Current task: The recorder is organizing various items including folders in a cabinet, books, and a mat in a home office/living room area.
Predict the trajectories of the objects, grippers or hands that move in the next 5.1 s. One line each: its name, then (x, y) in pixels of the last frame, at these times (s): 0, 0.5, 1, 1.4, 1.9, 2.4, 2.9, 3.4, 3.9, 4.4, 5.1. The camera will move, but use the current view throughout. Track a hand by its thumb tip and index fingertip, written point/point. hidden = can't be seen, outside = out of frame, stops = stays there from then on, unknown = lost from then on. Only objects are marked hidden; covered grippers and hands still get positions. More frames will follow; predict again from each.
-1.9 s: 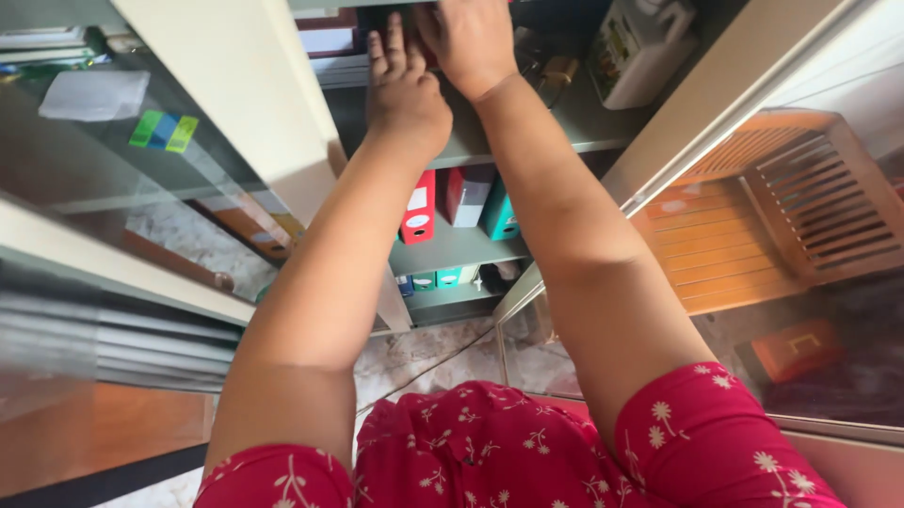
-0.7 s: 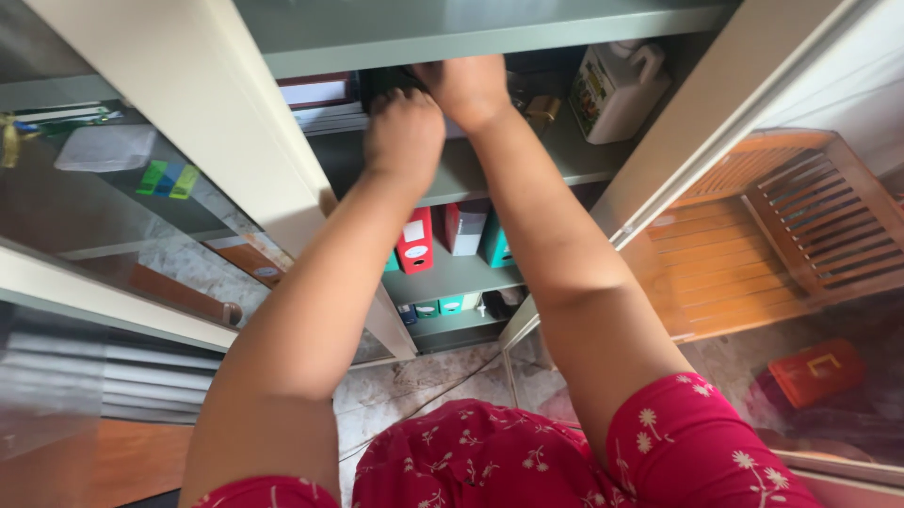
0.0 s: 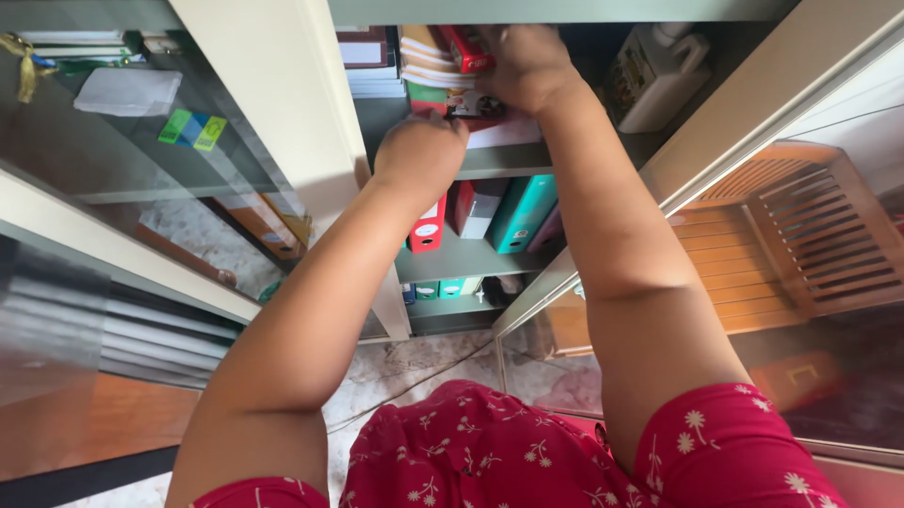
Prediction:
green and red notebook: (455, 107) (471, 123) (479, 147) (470, 155) (436, 268) (347, 366) (277, 439) (232, 399) (411, 261) (489, 228) (487, 209)
glass cabinet door with cream frame: (770, 282) (770, 282) (770, 282) (770, 282) (770, 282) (640, 333) (559, 330) (533, 216) (532, 261) (511, 183) (481, 177)
stack of notebooks with red item on top: (445, 54) (463, 47) (452, 71) (452, 71) hidden hidden hidden hidden hidden hidden hidden
small cabinet keys: hidden hidden hidden hidden hidden hidden hidden hidden hidden (404, 304) (409, 286)
left hand: (440, 147)/(449, 125) (473, 189)/(471, 180) (457, 205)/(430, 169) (451, 219)/(429, 174) (388, 349)/(394, 285) (286, 462)/(298, 383) (187, 502)/(232, 455) (210, 487)/(225, 424) (355, 306)/(364, 286) (435, 222)/(436, 218) (431, 200)/(437, 184)
right hand: (481, 83)/(479, 28) (476, 66)/(477, 24) (508, 108)/(521, 69) (524, 169)/(525, 147) (588, 170)/(582, 155) (762, 409)/(767, 403) (529, 394)/(573, 396) (433, 304)/(443, 291) (414, 292)/(417, 281) (414, 293)/(401, 294) (400, 283)/(408, 285)

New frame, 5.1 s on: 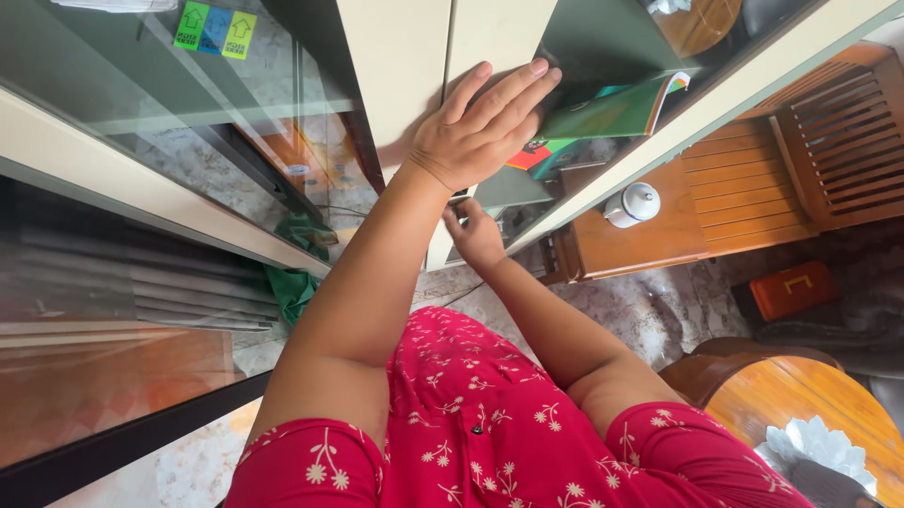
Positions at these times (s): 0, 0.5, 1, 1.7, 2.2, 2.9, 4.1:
green and red notebook: (600, 119) (602, 120) (596, 129) (584, 130) (587, 134) (430, 265) outside
glass cabinet door with cream frame: (607, 78) (610, 100) (598, 158) stops
small cabinet keys: (458, 213) (453, 224) (456, 215) (461, 213) (469, 196) hidden hidden
left hand: (529, 111)/(538, 90) (526, 114)/(533, 100) (518, 112)/(540, 89) (524, 119)/(521, 111) (534, 116)/(526, 113) (400, 317)/(397, 286) outside
right hand: (449, 210)/(455, 212) (462, 204)/(444, 219) (456, 210)/(451, 216) (471, 199)/(454, 206) (462, 212)/(469, 211) (482, 261)/(467, 243) outside

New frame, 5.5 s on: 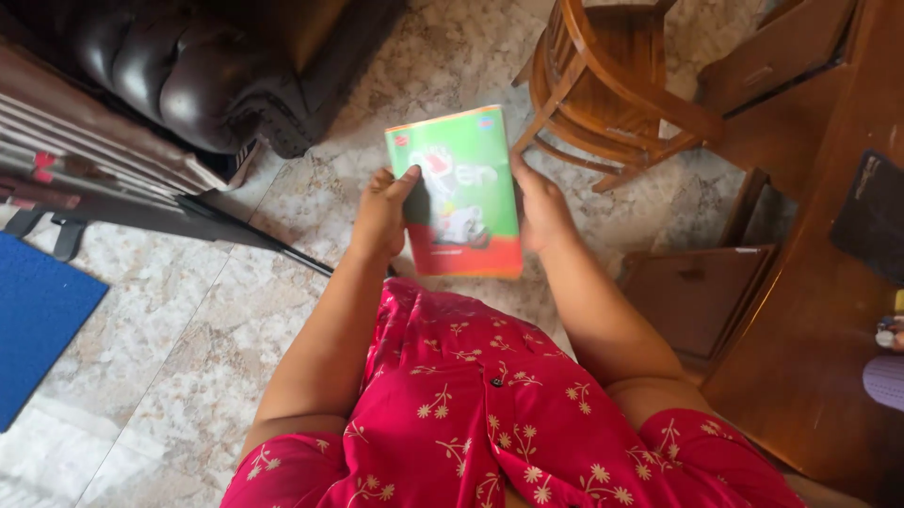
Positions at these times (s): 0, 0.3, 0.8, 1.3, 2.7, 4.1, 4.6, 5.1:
green and red notebook: (455, 193) (415, 84) outside outside (685, 219) (687, 198) (691, 206) (667, 185)
shiny blue wrapping roll: hidden hidden hidden hidden (697, 145) (697, 145) (697, 145) (689, 124)
left hand: (407, 169)/(407, 166) (365, 71)/(367, 66) outside outside (759, 369)/(744, 364) (759, 344)/(746, 340) (774, 331)/(760, 325) (788, 342)/(775, 334)
right hand: (513, 159)/(493, 159) (461, 111)/(456, 99) outside outside (687, 202)/(678, 200) (690, 177)/(670, 181) (764, 218)/(753, 221) (783, 227)/(769, 226)

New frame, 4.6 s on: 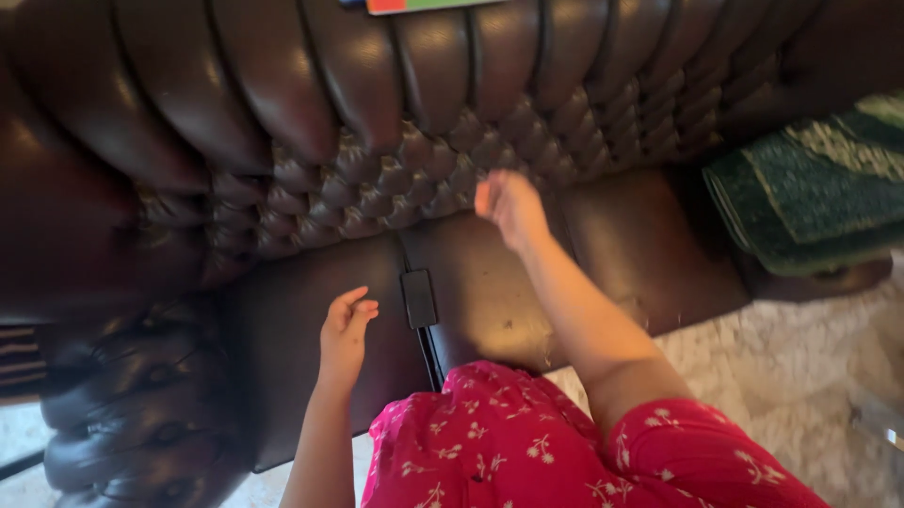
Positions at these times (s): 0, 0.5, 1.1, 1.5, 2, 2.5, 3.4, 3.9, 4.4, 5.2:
green and red notebook: (431, 4) outside outside (418, 73) (363, 186) (313, 403) (266, 291) (266, 291) (266, 291) hidden
shiny blue wrapping roll: (350, 3) outside outside (495, 29) (422, 118) (306, 323) (322, 275) (322, 275) (322, 275) hidden
left hand: (363, 306)/(363, 291) (355, 329)/(359, 311) (297, 321)/(296, 309) (299, 317)/(299, 306) (249, 358)/(249, 345) (211, 452)/(213, 437) outside (213, 443)/(220, 424) (417, 286)/(435, 280) outside
right hand: (505, 178)/(495, 178) (505, 191)/(497, 184) outside unknown

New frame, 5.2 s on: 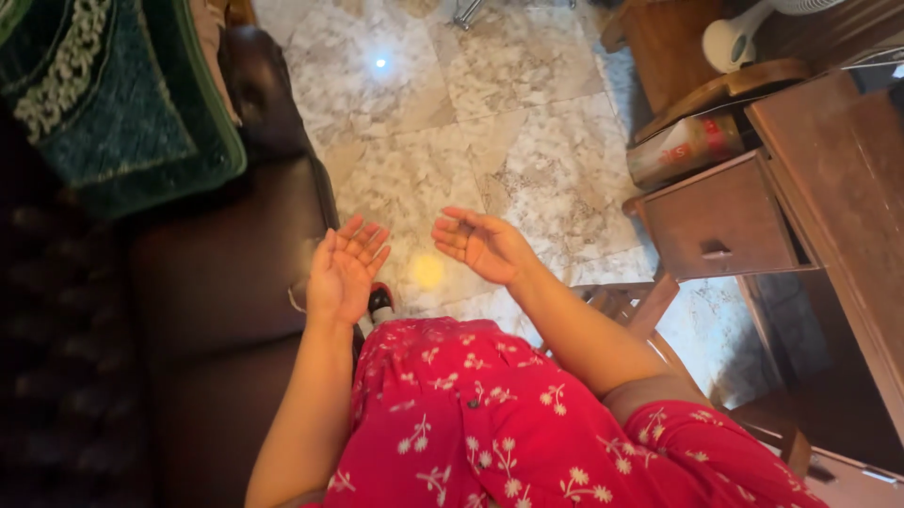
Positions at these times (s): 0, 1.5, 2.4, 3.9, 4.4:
left hand: (329, 233)/(361, 222) outside outside outside outside
right hand: (471, 217)/(448, 214) outside outside outside outside

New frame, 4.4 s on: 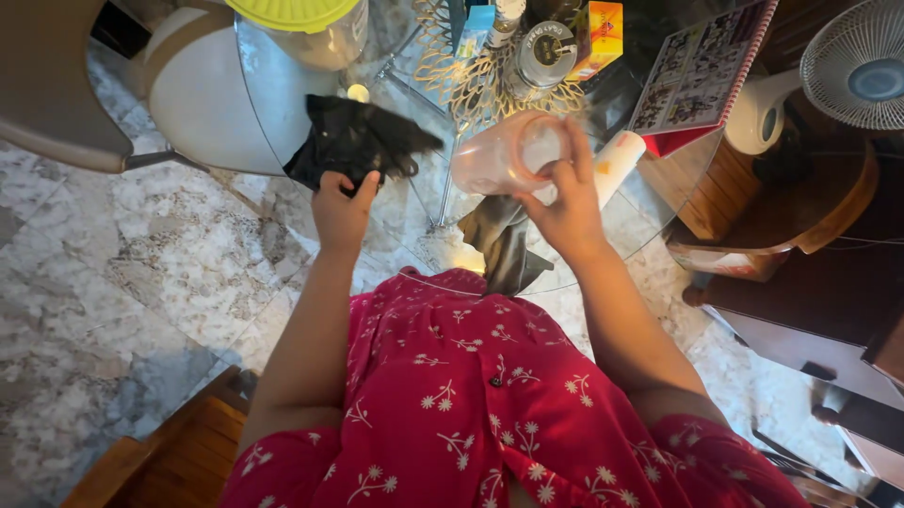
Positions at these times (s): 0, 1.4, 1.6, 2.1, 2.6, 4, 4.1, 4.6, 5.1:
pink translucent bottle: (511, 155) (498, 143) stops
black plastic bag: (360, 141) (357, 172) (364, 178) (370, 186) (377, 185) (361, 207) (346, 225) (221, 378) (238, 507)
clear container with yellow lid: (311, 25) (311, 25) (311, 25) (311, 25) (311, 25) (311, 25) (311, 25) outside (385, 161)
left hand: (375, 176)/(352, 186) (359, 209)/(349, 200) (344, 213)/(329, 198) (344, 230)/(355, 210) (348, 220)/(336, 172) (365, 245)/(307, 233) (355, 260)/(295, 252) (252, 403)/(194, 414) outside
right hand: (515, 195)/(543, 173) (410, 228)/(390, 210) (420, 210)/(406, 190) (428, 205)/(415, 164) (420, 191)/(413, 142) (430, 212)/(419, 202) (407, 173)/(399, 157) outside (443, 197)/(434, 187)

